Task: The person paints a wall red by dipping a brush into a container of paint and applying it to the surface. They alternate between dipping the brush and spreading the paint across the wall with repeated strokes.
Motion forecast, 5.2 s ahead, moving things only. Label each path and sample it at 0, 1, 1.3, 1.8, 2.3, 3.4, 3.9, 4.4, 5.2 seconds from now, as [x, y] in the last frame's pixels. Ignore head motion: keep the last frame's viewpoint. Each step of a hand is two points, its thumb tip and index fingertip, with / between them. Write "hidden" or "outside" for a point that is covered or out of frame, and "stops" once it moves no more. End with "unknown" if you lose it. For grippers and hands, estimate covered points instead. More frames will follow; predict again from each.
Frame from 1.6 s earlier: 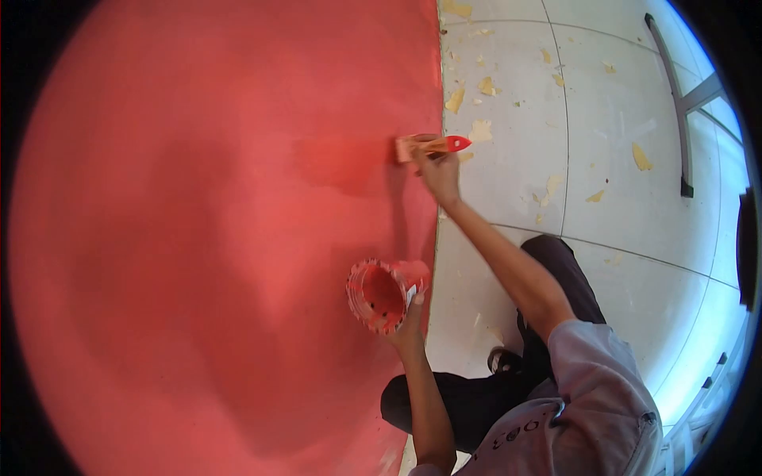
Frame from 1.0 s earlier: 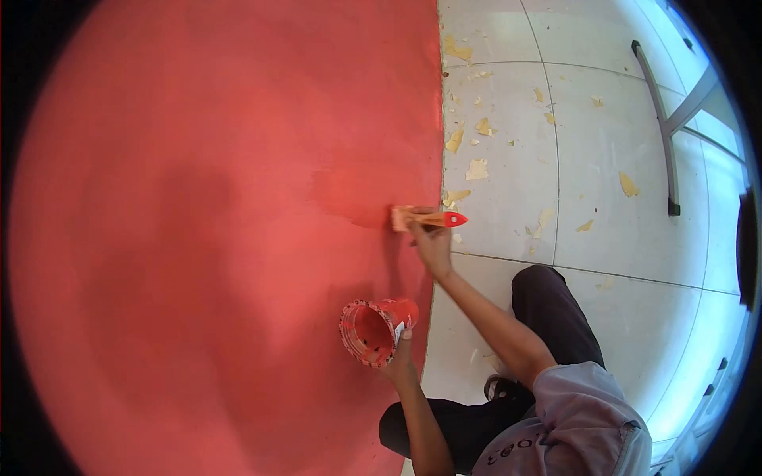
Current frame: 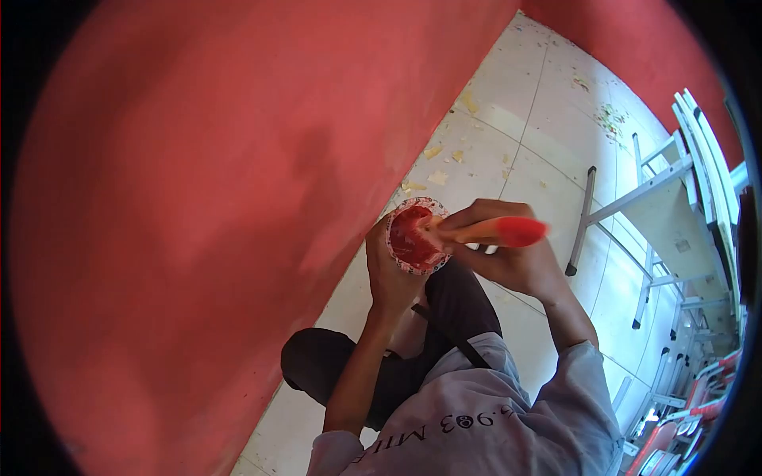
wooden paintbrush with red tip: [474, 232] [463, 200] [477, 196] [488, 160] [482, 138] [456, 124] [450, 138] [448, 130] [456, 97]
red paint container: [418, 236] [422, 224] [430, 212] [434, 166] [429, 172] [395, 214] [397, 212] stops
left hand: [442, 253]/[396, 212] [443, 238]/[403, 203] [452, 230]/[413, 195] [457, 185]/[432, 159] [444, 185]/[423, 161] [414, 230]/[392, 207] [417, 226]/[395, 207] [420, 224]/[390, 202] [423, 220]/[391, 202]
right hand: [457, 249]/[451, 231] [459, 210]/[458, 191] [482, 195]/[479, 186] [500, 160]/[490, 156] [485, 136]/[481, 136] [453, 117]/[450, 119] [446, 129]/[444, 131] [443, 124]/[443, 124] [450, 90]/[448, 90]

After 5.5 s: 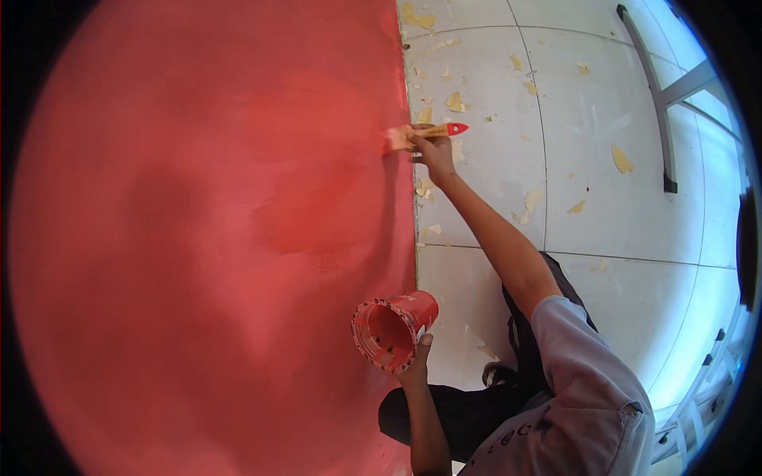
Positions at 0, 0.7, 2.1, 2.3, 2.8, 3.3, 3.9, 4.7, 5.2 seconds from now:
wooden paintbrush with red tip: [420, 134] [434, 124] outside [378, 56] [315, 18] [318, 15] [334, 51] [366, 72] [390, 130]
right hand: [408, 133]/[410, 126] [419, 122]/[422, 117] outside [360, 55]/[361, 54] [300, 15]/[306, 16] [297, 16]/[301, 15] [314, 57]/[323, 52] [347, 71]/[353, 69] [373, 132]/[379, 124]

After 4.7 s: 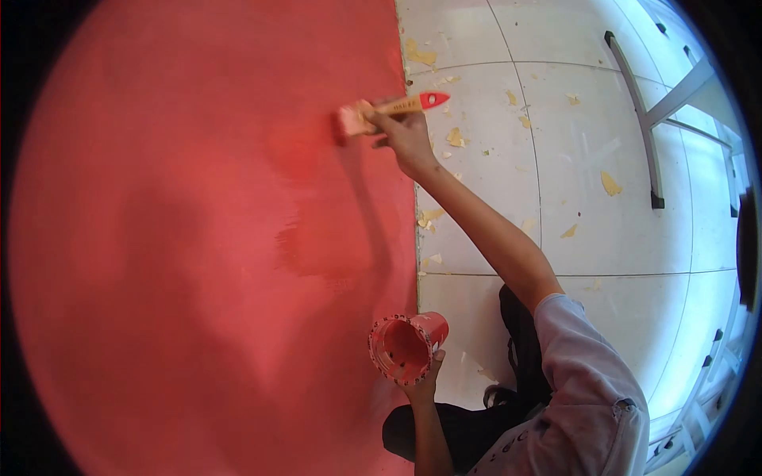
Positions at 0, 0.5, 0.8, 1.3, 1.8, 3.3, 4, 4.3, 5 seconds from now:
wooden paintbrush with red tip: [386, 112] [402, 165] [326, 134] [389, 184] [449, 191] [450, 201] [429, 199] [448, 201] [463, 213]
red paint container: [406, 345] [406, 342] [406, 343] [405, 345] [404, 346] [403, 350] [403, 348] [403, 346] [397, 358]
left hand: [441, 350]/[400, 335] [435, 348]/[401, 332] [437, 349]/[400, 334] [438, 349]/[398, 335] [436, 348]/[398, 336] [436, 352]/[395, 342] [437, 347]/[390, 337] [436, 345]/[392, 337] [430, 358]/[388, 352]
right hand: [370, 111]/[374, 108] [388, 167]/[392, 159] [315, 136]/[324, 123] [371, 189]/[375, 179] [437, 191]/[440, 185] [443, 200]/[447, 195] [418, 195]/[422, 191] [439, 199]/[443, 194] [459, 212]/[461, 206]

